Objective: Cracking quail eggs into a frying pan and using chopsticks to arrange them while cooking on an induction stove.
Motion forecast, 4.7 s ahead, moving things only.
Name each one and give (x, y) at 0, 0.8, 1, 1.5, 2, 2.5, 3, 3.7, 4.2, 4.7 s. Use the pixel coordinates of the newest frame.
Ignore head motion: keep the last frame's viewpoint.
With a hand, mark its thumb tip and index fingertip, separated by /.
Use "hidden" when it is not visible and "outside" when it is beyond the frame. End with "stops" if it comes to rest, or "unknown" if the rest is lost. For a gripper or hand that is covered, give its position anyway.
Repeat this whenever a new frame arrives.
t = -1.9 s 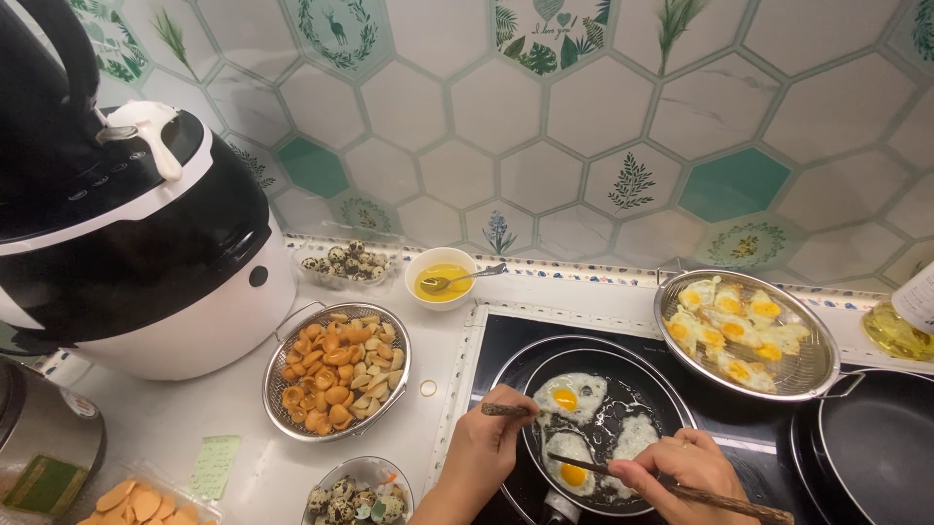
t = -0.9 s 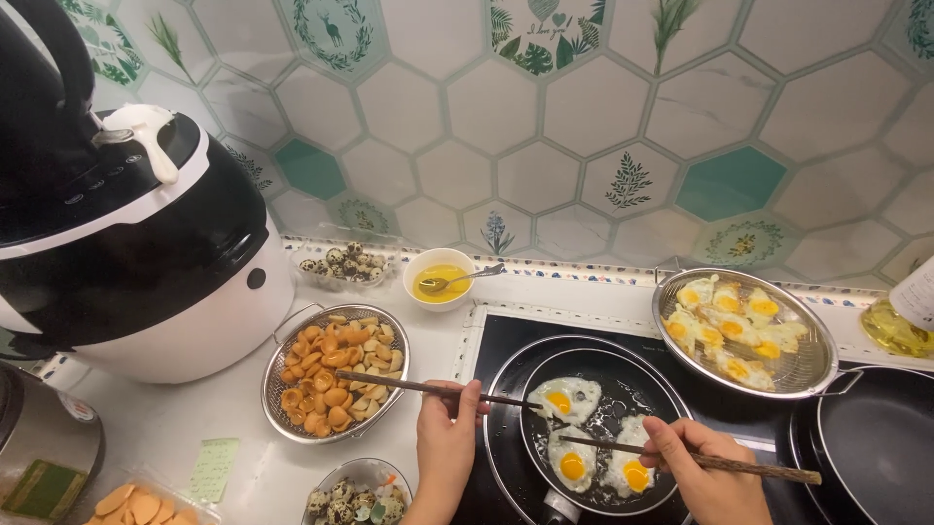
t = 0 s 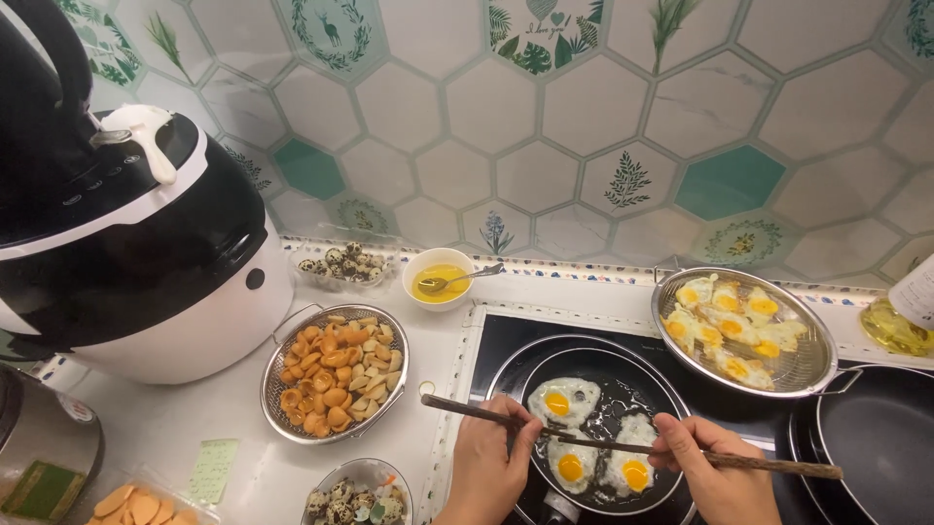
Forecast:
dark wooden chopstick: (493, 417) (489, 420) (493, 429) (485, 430) (483, 430) (450, 399) (497, 434) (490, 441) (490, 442) (478, 443)
dark wooden chopstick: (696, 456) (665, 435) (665, 426) (697, 433) (718, 443) (732, 454) (687, 475) (647, 482) (644, 486) (606, 484)
fried quail egg: (571, 461) (571, 461) (572, 460) (580, 464) (589, 471) (587, 470) (587, 470) (582, 467) stops
left hand: (536, 422)/(527, 429) (520, 420)/(513, 424) (522, 426)/(515, 427) (517, 423)/(509, 427) (517, 421)/(508, 424) (491, 397)/(489, 404) (531, 430)/(522, 433) (525, 434)/(520, 436) (526, 434)/(519, 436) (518, 431)/(512, 435)
right hand: (662, 420)/(653, 448) (631, 411)/(628, 440) (637, 396)/(637, 431) (666, 399)/(664, 436) (686, 405)/(685, 445) (698, 411)/(688, 445) (643, 443)/(646, 478) (622, 479)/(638, 491) (619, 484)/(638, 494) (600, 511)/(636, 513)

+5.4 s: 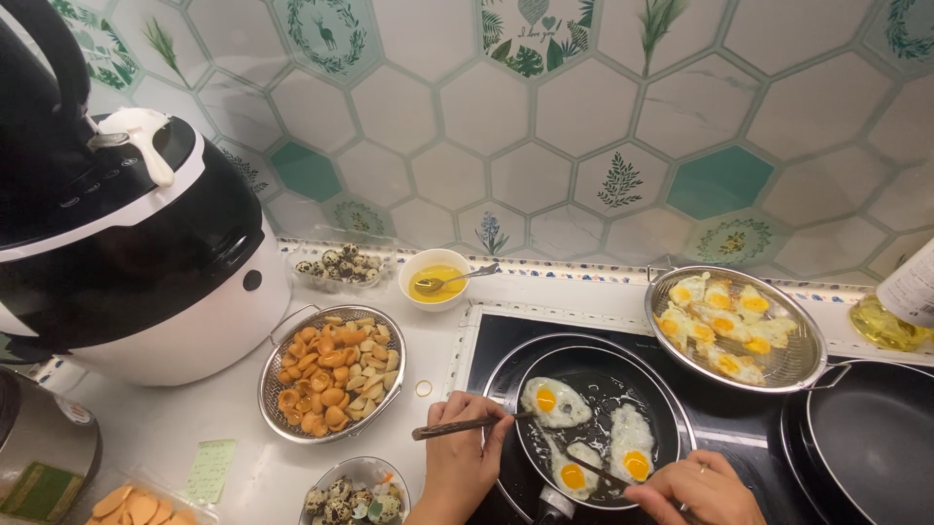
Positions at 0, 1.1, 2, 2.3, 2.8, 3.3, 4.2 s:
dark wooden chopstick: (474, 424) (462, 421) (483, 426) (494, 434) (432, 426) (484, 423) (472, 435)
dark wooden chopstick: (642, 493) (722, 461) (702, 421) (688, 422) (714, 415) (671, 433) (668, 454)
left hand: (508, 418)/(502, 421) (500, 413)/(494, 417) (525, 422)/(512, 424) (532, 428)/(523, 432) (485, 409)/(475, 424) (527, 413)/(506, 423) (517, 421)/(497, 435)
right hand: (629, 489)/(649, 506) (690, 421)/(684, 457) (664, 389)/(658, 420) (654, 390)/(649, 420) (670, 380)/(661, 406) (630, 403)/(629, 434) (635, 424)/(628, 451)

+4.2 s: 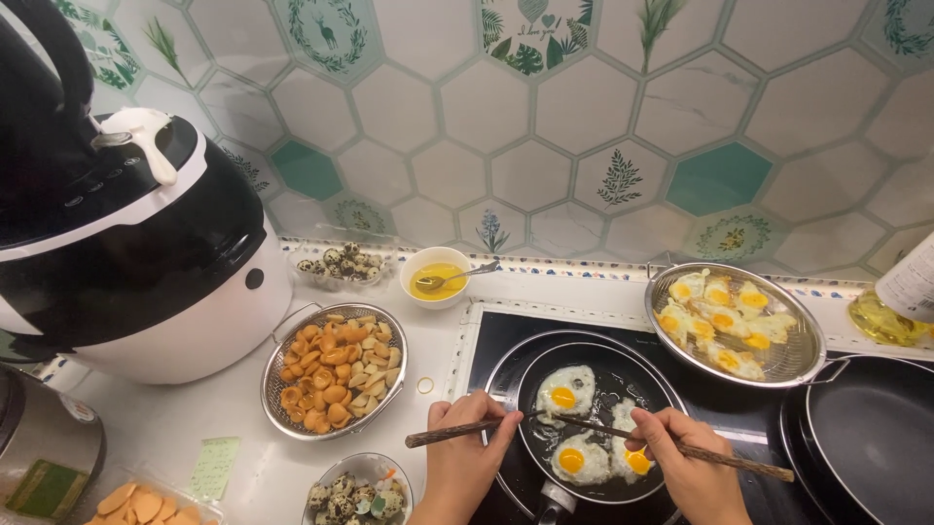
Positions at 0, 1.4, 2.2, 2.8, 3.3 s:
dark wooden chopstick: (474, 427) (582, 444) (514, 432) (504, 404) (498, 426)
dark wooden chopstick: (668, 445) (723, 465) (749, 428) (720, 418) (718, 405)
fried quail egg: (579, 459) hidden (572, 457) (564, 446) (561, 445)
left hand: (519, 413)/(499, 427) (610, 450)/(590, 450) (565, 430)/(544, 442) (540, 396)/(524, 405) (535, 409)/(515, 420)
right hand: (636, 416)/(629, 442) (670, 442)/(695, 484) (708, 405)/(715, 434) (677, 391)/(679, 417) (659, 376)/(664, 410)

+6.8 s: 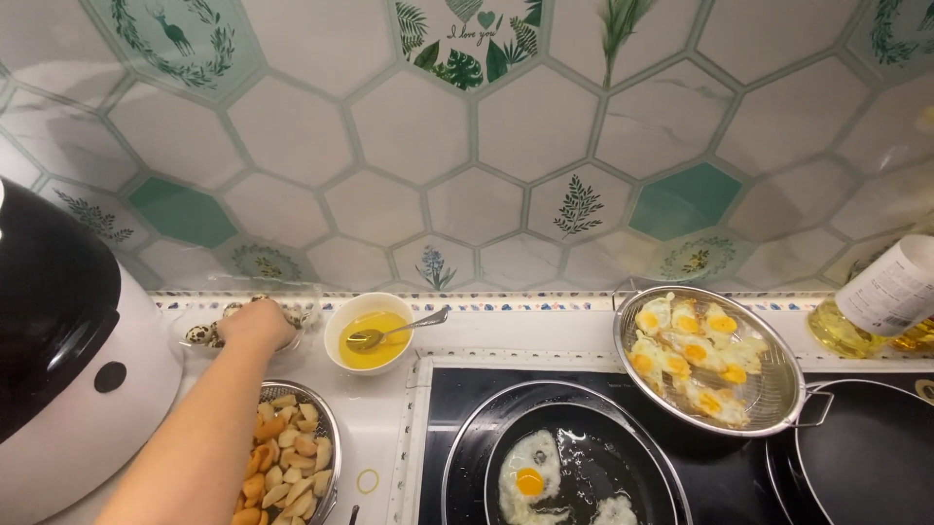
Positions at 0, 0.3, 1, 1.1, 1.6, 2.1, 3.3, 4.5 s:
speckled quail egg: hidden (304, 291) (599, 454) (592, 451) (598, 445) (601, 442) (618, 428) (620, 438)
left hand: (282, 331)/(275, 339) (314, 311)/(326, 280) (619, 477)/(602, 437) (609, 466)/(591, 429) (616, 461)/(596, 427) (624, 461)/(603, 435) (593, 450)/(610, 432) (622, 438)/(613, 436)

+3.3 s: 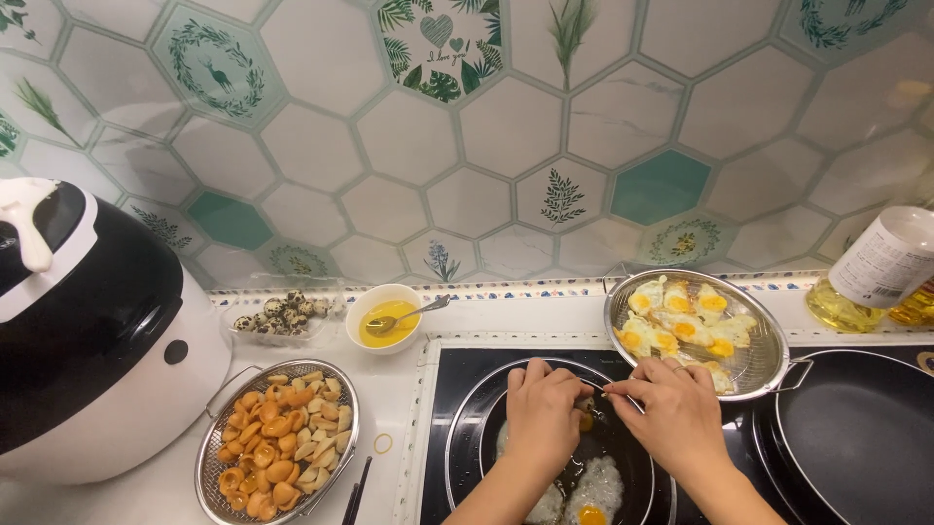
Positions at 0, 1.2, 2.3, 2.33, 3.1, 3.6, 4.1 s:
dark wooden chopstick: (352, 499) (352, 499) (352, 499) (352, 499) (700, 382) (788, 454) (717, 435)
dark wooden chopstick: (359, 493) (359, 493) (359, 493) (359, 493) (698, 368) (787, 447) (716, 429)
speckled quail egg: (595, 391) (586, 391) outside outside hidden hidden hidden
left hand: (574, 410)/(587, 394) (586, 390)/(582, 391) outside outside outside outside outside
right hand: (613, 395)/(611, 392) (619, 382)/(614, 381) outside outside (718, 414)/(683, 410) (802, 438)/(773, 476) (707, 446)/(688, 460)

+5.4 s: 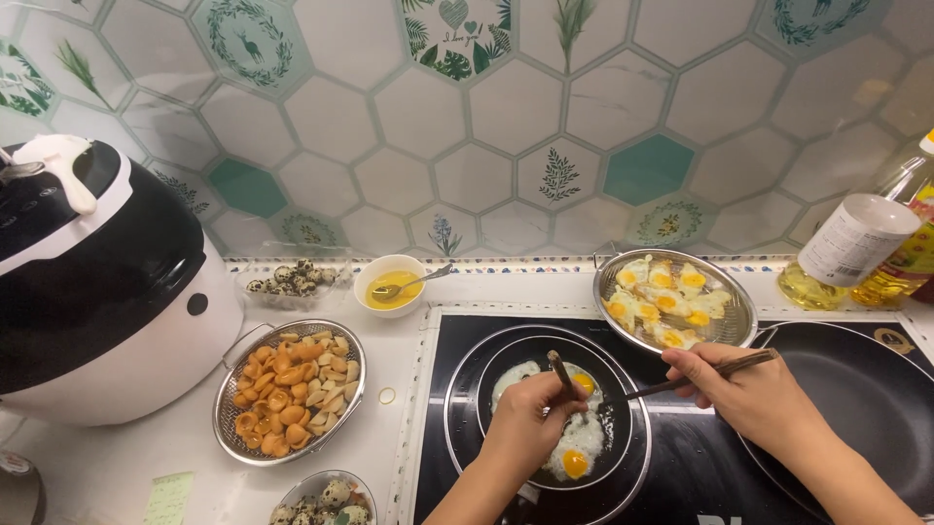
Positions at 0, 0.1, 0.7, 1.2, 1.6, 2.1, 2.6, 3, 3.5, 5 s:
dark wooden chopstick: (566, 384) (567, 386) (531, 374) (536, 390) (539, 409) (537, 422) (540, 423) (538, 426) (527, 418) (611, 375)
dark wooden chopstick: (693, 378) (694, 371) (696, 355) (691, 338) (686, 358) (709, 358) (749, 356) (769, 368) (711, 423) (617, 384)
left hand: (577, 405)/(585, 399) (579, 408)/(586, 401) (557, 390)/(559, 385) (572, 401)/(547, 402) (568, 419)/(563, 416) (564, 429)/(563, 425) (564, 432)/(563, 432) (563, 432)/(562, 432) (564, 425)/(549, 426) outside/(370, 508)
right hand: (673, 357)/(672, 385) (677, 348)/(673, 376) (685, 317)/(688, 358) (677, 297)/(678, 340) (669, 367)/(682, 371) (695, 366)/(702, 368) (749, 329)/(775, 356) (786, 335)/(801, 370) (703, 402)/(719, 433) (588, 359)/(613, 385)

